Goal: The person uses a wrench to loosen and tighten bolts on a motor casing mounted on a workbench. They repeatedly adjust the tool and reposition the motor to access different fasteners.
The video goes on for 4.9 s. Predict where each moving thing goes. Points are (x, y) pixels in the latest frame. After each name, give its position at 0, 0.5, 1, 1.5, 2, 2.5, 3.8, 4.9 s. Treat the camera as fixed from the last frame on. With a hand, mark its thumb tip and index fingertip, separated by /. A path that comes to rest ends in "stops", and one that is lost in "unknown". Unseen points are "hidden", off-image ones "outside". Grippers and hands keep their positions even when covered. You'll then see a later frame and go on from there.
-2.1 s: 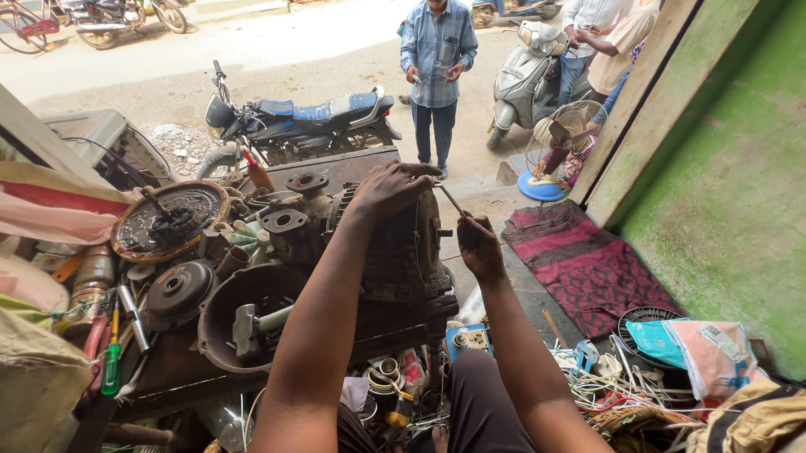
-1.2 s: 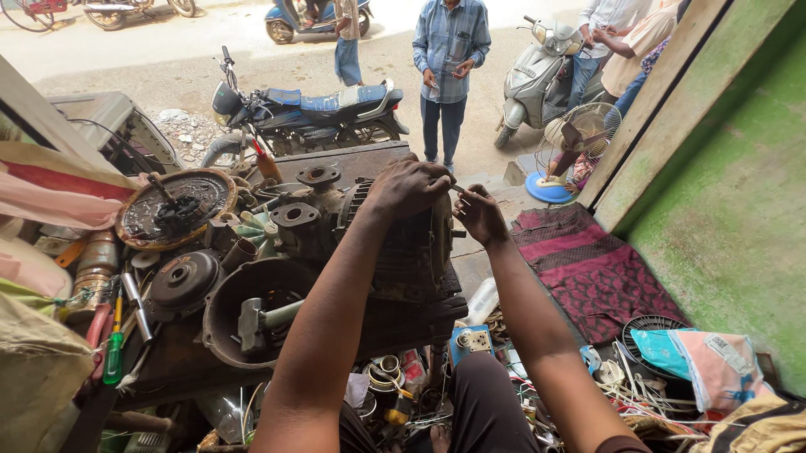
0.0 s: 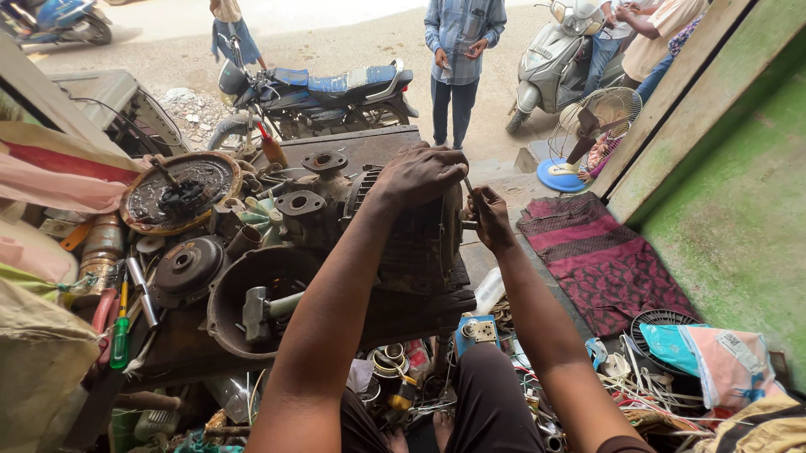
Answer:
metal ring wrench: (472, 195) (472, 193) (463, 206) (467, 208) (467, 216) (468, 215) (465, 197) (477, 198)
right hand: (473, 181)/(468, 188) (472, 179)/(469, 186) (462, 202)/(456, 229) (466, 221)/(462, 225) (466, 245)/(467, 242) (468, 243)/(465, 243) (468, 183)/(454, 198) (478, 207)/(472, 190)

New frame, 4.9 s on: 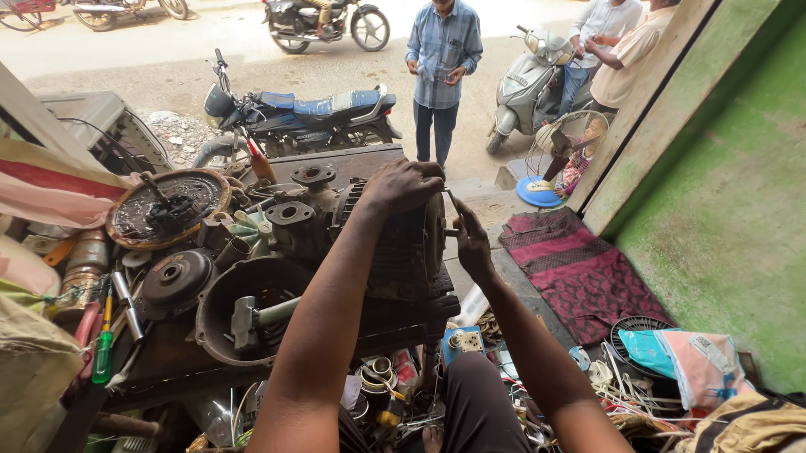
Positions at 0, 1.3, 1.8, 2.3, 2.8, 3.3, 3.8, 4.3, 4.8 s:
metal ring wrench: (458, 211) (455, 177) (452, 186) (450, 211) (458, 203) (453, 180) (448, 193) (447, 204) (465, 200)
left hand: (438, 185)/(439, 181) (434, 176)/(437, 186) (439, 176)/(442, 184) (444, 181)/(443, 187) (446, 185)/(444, 190) (440, 179)/(438, 185) (437, 178)/(440, 185) (438, 180)/(437, 188) (430, 171)/(438, 150)
right hand: (459, 219)/(453, 204) (454, 176)/(448, 184) (454, 183)/(441, 186) (457, 203)/(434, 223) (461, 195)/(457, 215) (455, 175)/(452, 182) (451, 189)/(431, 181) (453, 192)/(433, 196) (469, 191)/(462, 212)

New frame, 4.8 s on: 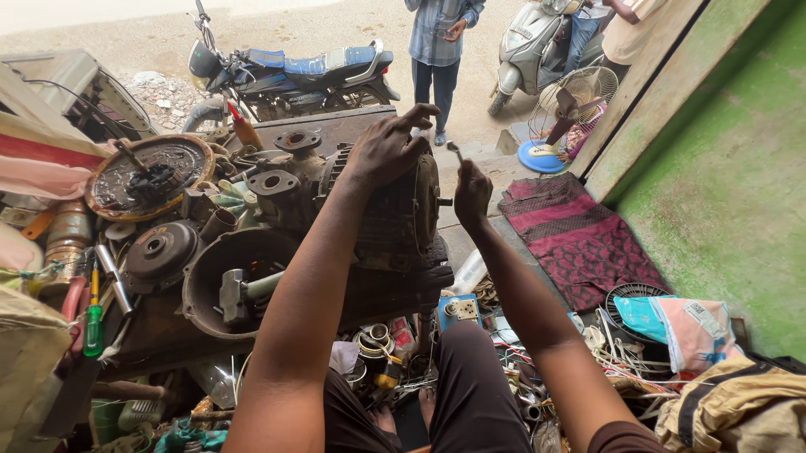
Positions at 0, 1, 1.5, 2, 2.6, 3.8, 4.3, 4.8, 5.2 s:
metal ring wrench: (463, 166) (435, 292) (452, 237) (449, 236) (447, 238) (443, 278) (445, 277) (443, 274) (438, 295)
left hand: (426, 135)/(434, 112) (428, 145)/(427, 139) stops
right hand: (467, 156)/(460, 178) (442, 277)/(430, 304) (442, 247)/(440, 246) (436, 250)/(434, 245) (435, 246)/(430, 242) (437, 283)/(443, 257) (438, 284)/(442, 254) (439, 287)/(443, 253) (439, 307)/(431, 288)

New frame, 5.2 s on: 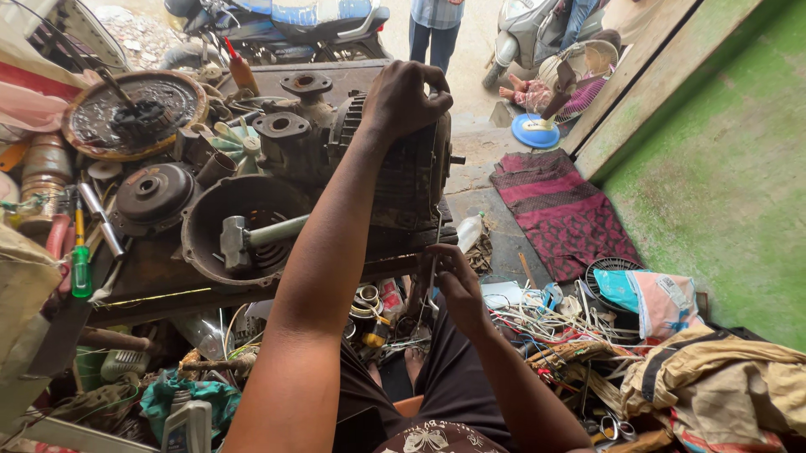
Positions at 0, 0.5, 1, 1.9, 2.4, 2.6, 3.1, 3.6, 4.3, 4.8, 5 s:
metal ring wrench: (436, 255) (451, 239) (462, 212) (440, 256) (469, 160) (503, 197) (456, 209) (452, 203) (286, 219) (273, 206) (272, 207)
left hand: (442, 96)/(442, 94) (444, 96)/(445, 96) (444, 98)/(445, 96) (442, 98)/(442, 97) (443, 97)/(443, 95) (442, 97)/(443, 96) (442, 96)/(443, 93) (456, 72)/(446, 80) (265, 262)/(190, 270) (317, 356)/(299, 337) outside/(353, 407)
right hand: (436, 267)/(429, 249) (444, 240)/(440, 234) (454, 215)/(449, 213) (441, 255)/(436, 255) (464, 164)/(458, 173) (493, 188)/(485, 205) (439, 212)/(438, 208) (444, 201)/(444, 210) (297, 223)/(278, 214) (298, 221)/(273, 213) (292, 225)/(276, 213)

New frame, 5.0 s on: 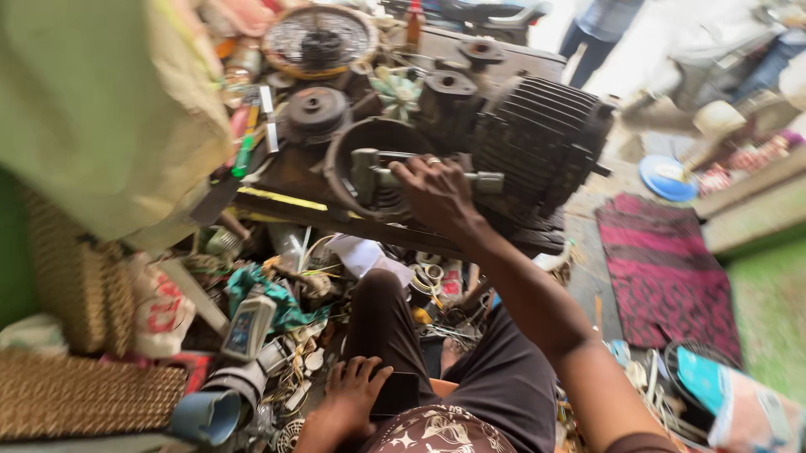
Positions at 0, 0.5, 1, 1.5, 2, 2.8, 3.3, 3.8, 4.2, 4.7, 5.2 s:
small sledgehammer with pale green handle: (403, 177) (536, 229) (652, 278) (645, 268) (576, 253) (572, 239) (635, 260) (624, 275) (571, 259) (525, 257) (411, 187)
black smartphone: (390, 393) (365, 342) (392, 262) (381, 373) (381, 408) (390, 395) stops
left hand: (372, 424)/(388, 364) (374, 373)/(356, 324) (414, 285)/(369, 245) (363, 401)/(377, 344) (354, 400)/(360, 383) (535, 189)/(525, 121) (560, 148)/(574, 94) (560, 147)/(574, 92) (558, 148)/(573, 91) (504, 172)/(513, 151) (392, 186)/(379, 154)
right hand: (405, 181)/(396, 165) (499, 245)/(521, 227) (678, 272)/(642, 265) (645, 252)/(620, 253) (578, 239)/(565, 247) (571, 231)/(558, 236) (656, 258)/(632, 252) (632, 271)/(605, 267) (575, 249)/(553, 258) (502, 267)/(519, 251) (380, 191)/(375, 166)

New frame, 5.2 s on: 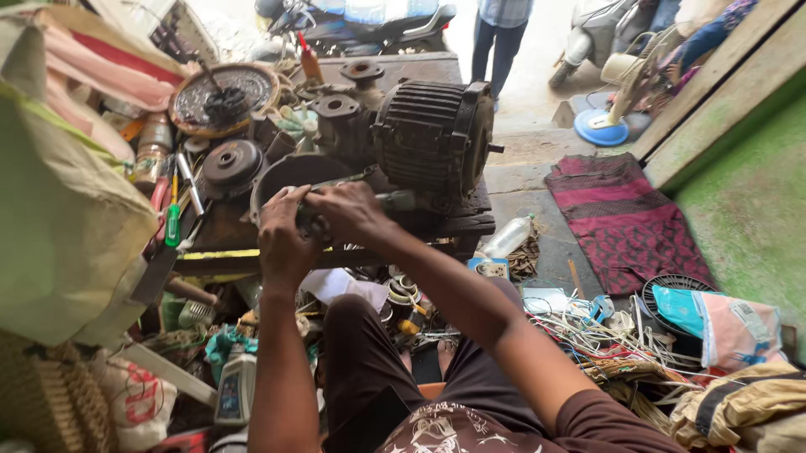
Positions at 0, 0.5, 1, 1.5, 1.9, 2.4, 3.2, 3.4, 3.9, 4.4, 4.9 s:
metal ring wrench: (343, 180) (343, 180) (343, 180) (343, 180) (343, 180) (344, 177) (471, 244) (475, 254) (468, 243) (462, 250) (460, 250)
small sledgehammer with pale green handle: (340, 210) (323, 213) stops
left hand: (326, 214)/(307, 188) (312, 213)/(311, 194) (316, 211)/(316, 199) (306, 214)/(306, 204) (297, 179)/(294, 162) (322, 177)/(337, 172) (471, 259)/(469, 251) (481, 254)/(475, 248) (464, 219)/(454, 214) (476, 217)/(466, 217) (474, 212)/(473, 217)
right hand: (323, 222)/(311, 199) (478, 203)/(484, 194) (465, 205)/(465, 204) (467, 203)/(466, 204) (467, 202)/(469, 203) (465, 203)/(466, 204) (469, 283)/(479, 259) (473, 277)/(480, 255) (460, 264)/(470, 241) (446, 297)/(453, 286) (456, 304)/(444, 293)

